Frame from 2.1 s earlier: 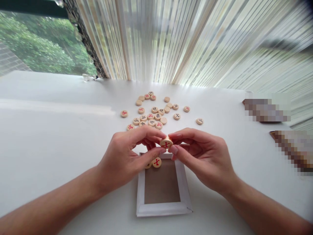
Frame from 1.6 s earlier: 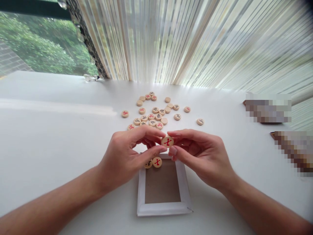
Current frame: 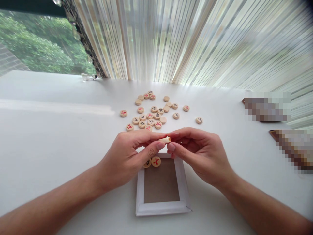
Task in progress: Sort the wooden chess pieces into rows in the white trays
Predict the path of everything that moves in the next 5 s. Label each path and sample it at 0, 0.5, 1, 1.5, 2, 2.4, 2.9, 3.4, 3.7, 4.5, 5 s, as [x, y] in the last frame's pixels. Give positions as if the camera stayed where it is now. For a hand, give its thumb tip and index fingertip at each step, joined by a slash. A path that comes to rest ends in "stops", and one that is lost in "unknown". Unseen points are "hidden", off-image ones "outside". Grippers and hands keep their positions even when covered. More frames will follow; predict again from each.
round wooden chess piece with red 士 character: [165, 140] [166, 142] [169, 150] [168, 147] [169, 150] [168, 146] [165, 145] [165, 148] [166, 148] [166, 153] [165, 152]
left hand: [166, 145]/[174, 139] [165, 151]/[173, 135] [164, 156]/[180, 146] [166, 154]/[174, 144] [164, 154]/[174, 146] [166, 154]/[177, 144] [161, 146]/[164, 145] [160, 147]/[164, 153] [160, 149]/[165, 156] [160, 151]/[164, 157] [161, 154]/[161, 158]
right hand: [164, 153]/[167, 139] [164, 146]/[167, 145] [161, 160]/[168, 155] [164, 159]/[168, 155] [163, 164]/[167, 157] [163, 158]/[165, 152] [166, 154]/[163, 145] [164, 158]/[162, 146] [161, 160]/[163, 146] [161, 161]/[163, 154] [163, 158]/[165, 152]

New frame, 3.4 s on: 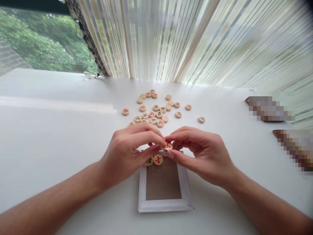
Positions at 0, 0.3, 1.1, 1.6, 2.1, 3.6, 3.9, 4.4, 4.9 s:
round wooden chess piece with red 士 character: [168, 146] [169, 146] [169, 151] [167, 150] [167, 149] [159, 160] stops
left hand: [163, 145]/[167, 150] [163, 147]/[167, 153] [163, 149]/[166, 154] [163, 151]/[164, 156] [150, 141]/[164, 144] [145, 130]/[157, 132] [145, 130]/[157, 133] [137, 121]/[146, 122] [134, 115]/[140, 116]
right hand: [166, 156]/[164, 143] [163, 157]/[166, 144] [163, 158]/[166, 152] [165, 156]/[167, 150] [169, 154]/[169, 151] [160, 162]/[162, 161] [161, 162]/[163, 161] [181, 128]/[183, 135] [191, 116]/[188, 118]

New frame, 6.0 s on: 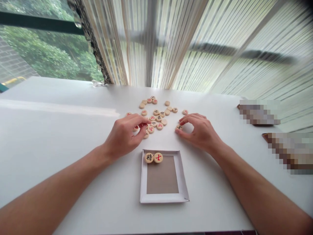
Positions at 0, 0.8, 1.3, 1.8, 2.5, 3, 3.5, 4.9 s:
round wooden chess piece with black 士 character: [179, 127] [171, 142] [169, 142] [171, 140] [169, 146] [169, 144] [169, 141] [170, 140]
left hand: [144, 125]/[151, 126] [169, 142]/[171, 141] [170, 144]/[171, 144] [170, 144]/[176, 135] [172, 152]/[179, 148] [170, 150]/[177, 142] [169, 145]/[175, 137] [170, 145]/[174, 144]
right hand: [178, 129]/[181, 128] [165, 157]/[170, 140] [165, 150]/[168, 143] [170, 142]/[168, 136] [164, 155]/[168, 151] [167, 151]/[166, 147] [167, 147]/[164, 140] [167, 145]/[167, 140]

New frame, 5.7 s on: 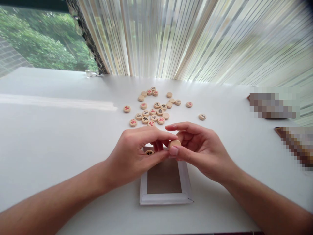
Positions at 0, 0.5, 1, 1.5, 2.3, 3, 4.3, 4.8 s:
round wooden chess piece with black 士 character: [175, 146] [174, 145] [174, 146] [172, 139] [170, 143] [175, 136] [170, 158] [169, 157]
left hand: [174, 151]/[179, 144] [174, 154]/[177, 142] [173, 153]/[177, 146] [171, 148]/[177, 134] [165, 146]/[167, 152] [152, 131]/[159, 122] [155, 133]/[160, 134] [156, 133]/[160, 135]
right hand: [166, 152]/[165, 132] [175, 145]/[167, 134] [171, 148]/[165, 135] [172, 145]/[169, 129] [166, 153]/[168, 144] [170, 148]/[171, 137] [173, 160]/[171, 159] [173, 159]/[171, 158]

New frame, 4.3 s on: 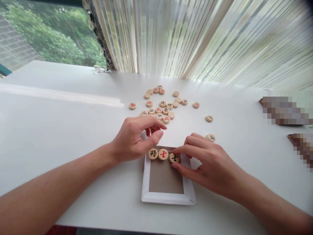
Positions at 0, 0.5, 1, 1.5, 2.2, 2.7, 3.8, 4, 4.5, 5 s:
left hand: [160, 131]/[165, 132] [161, 132]/[165, 134] [161, 132]/[165, 134] [161, 132]/[166, 134] [161, 133]/[165, 133] [161, 133]/[164, 133] [157, 126]/[153, 137] [156, 124]/[153, 135] [151, 119]/[146, 131] [141, 109]/[138, 119]
right hand: [176, 159]/[175, 159] [177, 159]/[175, 158] [176, 159]/[174, 159] [175, 158]/[173, 157] [175, 158]/[174, 157] [177, 158]/[177, 159] [189, 135]/[192, 144] [190, 134]/[193, 144] [187, 130]/[189, 139] [166, 86]/[167, 85]

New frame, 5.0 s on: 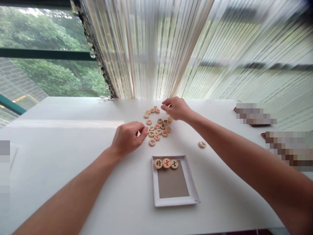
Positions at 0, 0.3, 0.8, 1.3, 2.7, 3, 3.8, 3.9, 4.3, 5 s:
round wooden chess piece with black character: [156, 108] [155, 108] [158, 106] hidden [171, 137] [170, 139] stops
left hand: [145, 128]/[143, 136] [145, 128]/[143, 136] [147, 129]/[144, 137] [147, 130]/[145, 138] [168, 139]/[172, 136] [170, 141]/[170, 136] [170, 142]/[171, 139] [169, 142]/[172, 139] stops
right hand: [161, 107]/[162, 106] [152, 107]/[153, 104] [153, 110]/[154, 107] [168, 111]/[169, 111] [172, 145]/[172, 135] [169, 144]/[170, 138] [168, 144]/[169, 139] [168, 143]/[169, 139] [168, 144]/[169, 139] [167, 146]/[169, 140]

